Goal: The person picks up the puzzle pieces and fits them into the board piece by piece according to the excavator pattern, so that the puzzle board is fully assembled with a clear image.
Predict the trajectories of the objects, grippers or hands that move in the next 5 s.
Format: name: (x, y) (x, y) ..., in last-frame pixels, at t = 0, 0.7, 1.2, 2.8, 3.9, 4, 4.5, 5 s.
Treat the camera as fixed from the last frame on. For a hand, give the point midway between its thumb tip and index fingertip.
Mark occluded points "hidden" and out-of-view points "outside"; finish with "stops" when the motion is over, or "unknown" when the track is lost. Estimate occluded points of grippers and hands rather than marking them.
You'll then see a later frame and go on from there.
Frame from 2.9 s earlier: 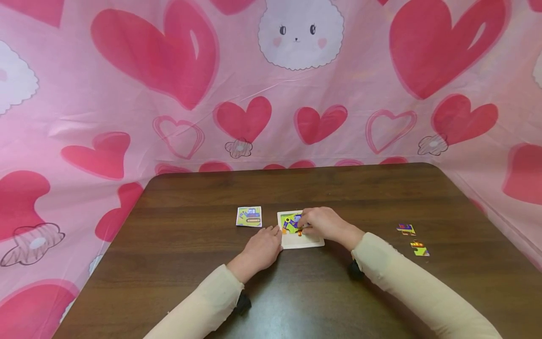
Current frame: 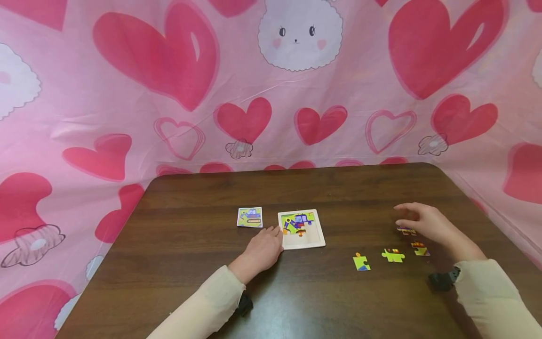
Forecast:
purple and red puzzle piece: (406, 231) (406, 229) (406, 229) (346, 215) (308, 226) stops
right hand: (399, 218) (414, 233) (416, 235) (354, 220) (313, 234) stops

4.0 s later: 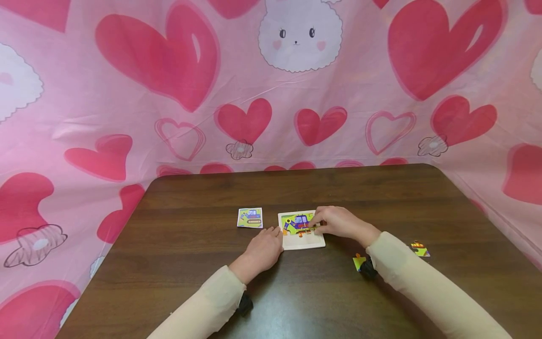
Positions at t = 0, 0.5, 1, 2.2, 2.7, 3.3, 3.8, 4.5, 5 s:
green puzzle piece with blue triangle: (359, 263) (359, 263) (359, 263) (359, 263) (359, 263) (361, 263) (361, 262) (347, 247) (327, 241)
right hand: (311, 234) (310, 234) (311, 234) (335, 238) (352, 256) (366, 268) (367, 267) (352, 252) (332, 246)

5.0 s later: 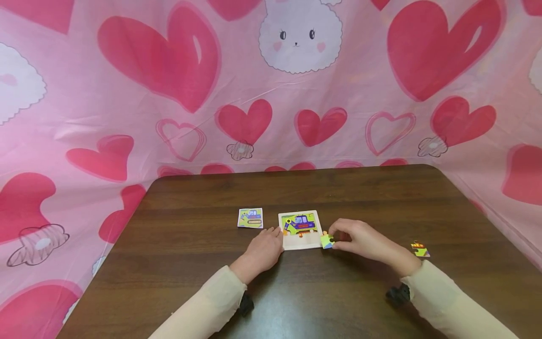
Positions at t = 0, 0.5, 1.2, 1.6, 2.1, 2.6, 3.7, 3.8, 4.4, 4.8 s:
green puzzle piece with blue triangle: (327, 241) (303, 241) (289, 241) stops
right hand: (332, 246) (307, 245) (293, 247) stops

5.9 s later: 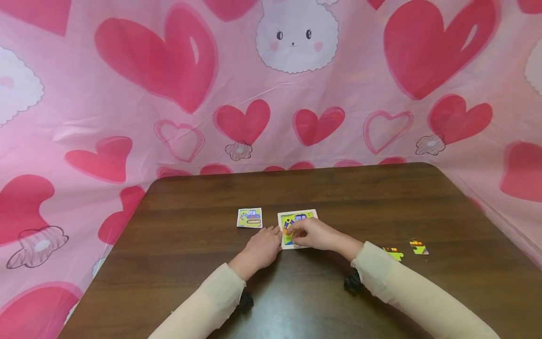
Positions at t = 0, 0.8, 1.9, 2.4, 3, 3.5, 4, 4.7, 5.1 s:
lime green puzzle piece with side tabs: (393, 254) (393, 254) (391, 253) (381, 245) (342, 235) (314, 234) (301, 237) stops
right hand: (291, 242) (352, 229) (396, 259) (386, 250) (348, 239) (319, 240) (305, 246) stops

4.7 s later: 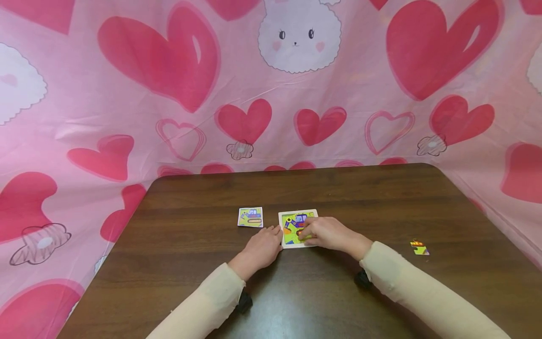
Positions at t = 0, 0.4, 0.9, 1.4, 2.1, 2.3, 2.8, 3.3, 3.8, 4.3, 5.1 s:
green and orange corner puzzle piece: (420, 248) (420, 248) (420, 248) (420, 248) (420, 248) (420, 248) (420, 248) (420, 247) (420, 248) (417, 242) (379, 224)
right hand: (302, 247) (302, 247) (305, 240) (322, 231) (360, 219) (375, 221) (405, 230) (422, 249) (427, 254) (424, 249) (385, 229)

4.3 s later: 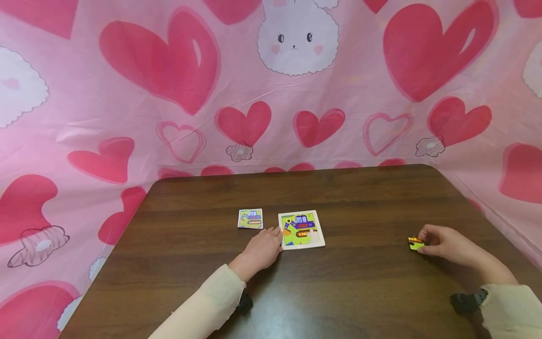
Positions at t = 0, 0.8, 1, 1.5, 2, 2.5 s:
green and orange corner puzzle piece: (416, 243) (378, 224) (365, 225) (336, 227) (317, 234) (314, 236)
right hand: (423, 250) (384, 230) (373, 232) (344, 234) (323, 240) (314, 241)

